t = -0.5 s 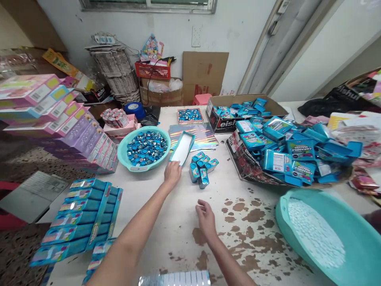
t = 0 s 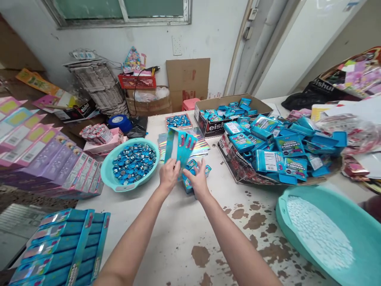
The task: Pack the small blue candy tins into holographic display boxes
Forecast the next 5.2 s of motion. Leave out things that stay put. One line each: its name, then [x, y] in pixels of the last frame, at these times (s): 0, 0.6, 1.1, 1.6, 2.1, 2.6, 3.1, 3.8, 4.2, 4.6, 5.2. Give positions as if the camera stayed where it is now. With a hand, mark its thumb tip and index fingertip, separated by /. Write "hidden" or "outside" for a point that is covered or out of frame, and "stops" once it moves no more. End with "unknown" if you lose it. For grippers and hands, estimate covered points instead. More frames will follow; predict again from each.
teal display box tray: [185, 148] [165, 211] [184, 237] [184, 237] [184, 237] [179, 241] [207, 236] [212, 221] [212, 232] [214, 232] [213, 236]
teal display box tray: [172, 146] [172, 157] [177, 162] stops
bunch of small blue candy tins: [188, 183] [188, 183] [195, 184] [192, 179] [186, 227] [192, 224] [210, 211] [214, 197] [215, 203] stops
bunch of small blue candy tins: [199, 167] [199, 167] [199, 167] [194, 173] [202, 171] [204, 172] [204, 172] [204, 172] [204, 172] [205, 174] [221, 245]
left hand: [178, 162]/[179, 168] [161, 241]/[164, 240] [202, 190]/[188, 171] [197, 186]/[187, 168] [180, 240]/[194, 214] [189, 238]/[196, 211] [203, 220]/[212, 198] [206, 203]/[218, 186] [214, 216]/[220, 194] [210, 185]/[212, 162] [224, 266]/[222, 215]
right hand: [185, 171]/[195, 159] [175, 152]/[178, 151] [204, 190]/[200, 190] [203, 176]/[187, 162] [201, 184]/[205, 169] [187, 250]/[187, 247] [216, 238]/[211, 235] [218, 234]/[217, 219] [224, 248]/[220, 232] [223, 240]/[227, 227] [228, 259]/[224, 242]

